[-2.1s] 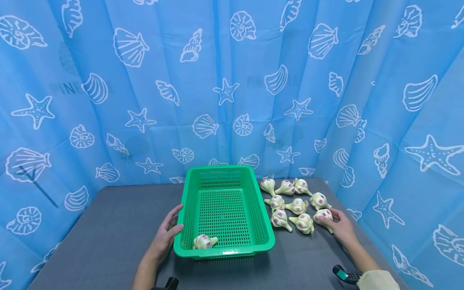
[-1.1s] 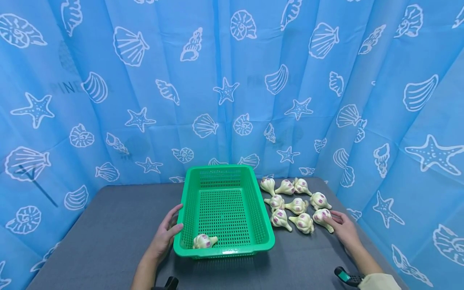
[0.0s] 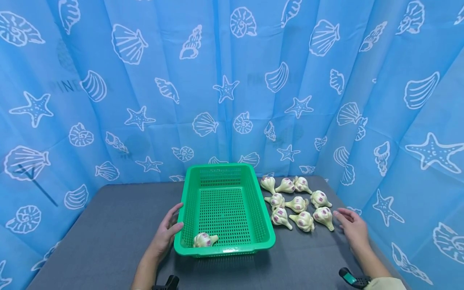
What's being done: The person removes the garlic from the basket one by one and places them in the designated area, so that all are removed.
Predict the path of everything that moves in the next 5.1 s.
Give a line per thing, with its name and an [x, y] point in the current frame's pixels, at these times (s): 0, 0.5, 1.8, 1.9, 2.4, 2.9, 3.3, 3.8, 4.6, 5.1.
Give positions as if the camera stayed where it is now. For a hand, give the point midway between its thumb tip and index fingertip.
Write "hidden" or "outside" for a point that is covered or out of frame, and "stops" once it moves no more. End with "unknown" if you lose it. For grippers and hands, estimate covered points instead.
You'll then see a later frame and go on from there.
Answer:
right hand: [341, 211] [333, 199] [276, 181] [271, 180] [248, 179] [228, 195] [221, 209] [209, 224] [203, 234] [206, 235]

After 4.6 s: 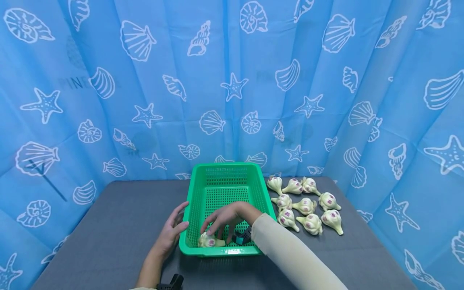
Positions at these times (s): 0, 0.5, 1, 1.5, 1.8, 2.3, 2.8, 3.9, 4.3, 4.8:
white garlic bulb with purple marks: [209, 241] [211, 241] [212, 240] [212, 237] [213, 230] [221, 214] [230, 202] [270, 192] [282, 200] [290, 214]
right hand: [209, 234] [211, 235] [212, 235] [211, 232] [212, 223] [221, 208] [233, 196] [276, 186] [288, 194] [295, 208]

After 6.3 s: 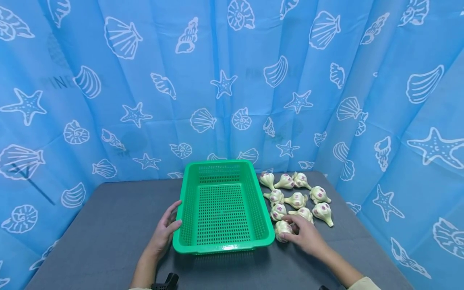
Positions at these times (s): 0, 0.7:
right hand: [284, 226] [296, 219]

